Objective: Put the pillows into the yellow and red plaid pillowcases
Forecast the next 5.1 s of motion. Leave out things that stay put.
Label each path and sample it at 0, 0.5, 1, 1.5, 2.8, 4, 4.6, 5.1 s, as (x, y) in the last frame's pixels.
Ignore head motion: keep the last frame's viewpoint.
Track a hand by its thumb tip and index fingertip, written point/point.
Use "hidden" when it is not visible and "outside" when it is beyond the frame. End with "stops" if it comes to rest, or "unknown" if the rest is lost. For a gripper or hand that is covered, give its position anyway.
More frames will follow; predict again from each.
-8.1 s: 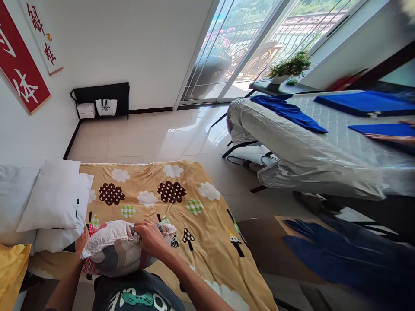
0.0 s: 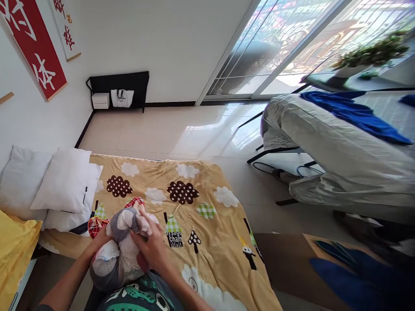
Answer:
white pillow with pink and gray pattern: (121, 249) (128, 243) (128, 247) (132, 243) (121, 217) (125, 189) (139, 247) (139, 252)
red plaid pillowcase with dog print: hidden hidden (127, 216) (122, 219) (111, 181) (81, 190) (112, 199) (108, 208)
right hand: (134, 230)/(137, 210) (116, 243)/(121, 214) (124, 243)/(124, 238) (124, 237)/(126, 232) (129, 198)/(127, 192) (106, 198)/(101, 186) (141, 217)/(135, 193) (152, 231)/(160, 221)

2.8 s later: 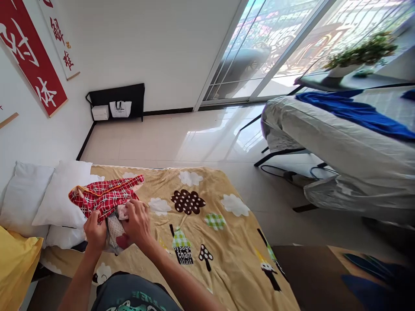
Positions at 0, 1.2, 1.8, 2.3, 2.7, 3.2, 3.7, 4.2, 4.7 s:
white pillow with pink and gray pattern: (118, 233) (119, 205) (134, 268) (133, 274) (122, 288) (118, 283) (135, 275) (147, 235) (154, 248)
red plaid pillowcase with dog print: (107, 195) (74, 208) (105, 217) (101, 226) (96, 231) (99, 227) (116, 217) (162, 194) (161, 202)
left hand: (99, 216)/(101, 217) (99, 207)/(104, 213) (104, 235)/(105, 248) (101, 248)/(110, 248) (114, 248)/(124, 250) (99, 241)/(107, 239) (121, 244)/(128, 253) (113, 220)/(109, 206) (123, 207)/(124, 206)
right hand: (125, 213)/(124, 206) (100, 215)/(95, 202) (135, 234)/(129, 208) (147, 250)/(154, 238) (128, 271)/(119, 274) (135, 251)/(123, 246) (157, 218)/(150, 211) (184, 212)/(174, 205) (183, 231)/(167, 219)

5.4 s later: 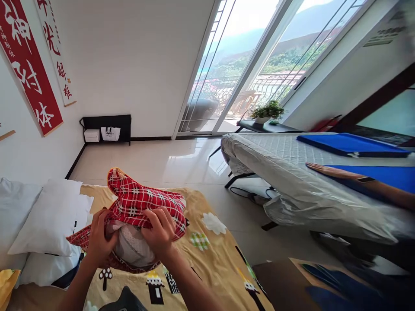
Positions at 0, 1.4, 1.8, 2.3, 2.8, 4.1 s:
white pillow with pink and gray pattern: (133, 245) (138, 232) (111, 212) (131, 221) (127, 243) (132, 226)
red plaid pillowcase with dog print: (139, 209) (95, 203) (109, 233) (136, 184) (128, 195) (136, 213)
left hand: (114, 226)/(112, 209) (111, 242)/(96, 266) (68, 204)/(65, 213) (85, 188)/(93, 187) (93, 196)/(102, 192) unknown
right hand: (150, 219)/(140, 214) (150, 170)/(150, 168) (153, 184)/(145, 178) (162, 187)/(157, 197) (164, 211)/(153, 204) (156, 216)/(144, 205)

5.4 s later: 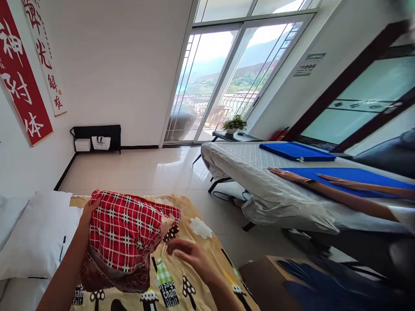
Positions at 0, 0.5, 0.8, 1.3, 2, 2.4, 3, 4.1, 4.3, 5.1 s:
white pillow with pink and gray pattern: (115, 268) (119, 278) (121, 284) (121, 299) (116, 284) (123, 286) (127, 258) hidden hidden hidden
red plaid pillowcase with dog print: (124, 235) (118, 233) (116, 239) (124, 251) (123, 242) (120, 242) (131, 237) (111, 229) (109, 228) (122, 245)
left hand: (101, 197)/(102, 197) (93, 213)/(87, 205) (78, 203)/(80, 205) (86, 213)/(87, 212) (85, 205)/(87, 211) (74, 200)/(75, 200) (74, 229)/(79, 225) unknown
right hand: (167, 253)/(162, 247) (159, 207)/(159, 209) (150, 212)/(147, 217) (177, 209)/(171, 212) (177, 218)/(173, 219) (177, 211)/(180, 212) (137, 192)/(138, 197) unknown

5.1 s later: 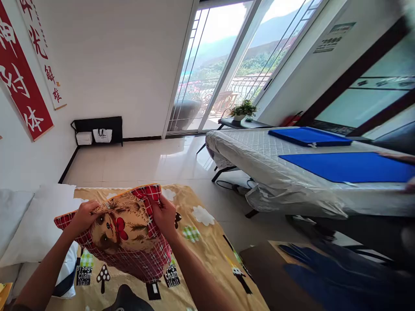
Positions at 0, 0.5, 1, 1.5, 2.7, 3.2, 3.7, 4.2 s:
red plaid pillowcase with dog print: (126, 233) (134, 235) (136, 234) (157, 249) (141, 220) (147, 219) (142, 247) (142, 255)
left hand: (103, 209)/(98, 215) (87, 222)/(86, 221) (81, 210)/(75, 209) (100, 213)/(98, 210) (96, 246)/(91, 253) (119, 222)/(116, 225) (117, 243)/(113, 237) (114, 232)/(109, 226)
right hand: (152, 198)/(152, 206) (158, 201)/(157, 204) (177, 206)/(177, 215) (201, 220)/(199, 221) unknown

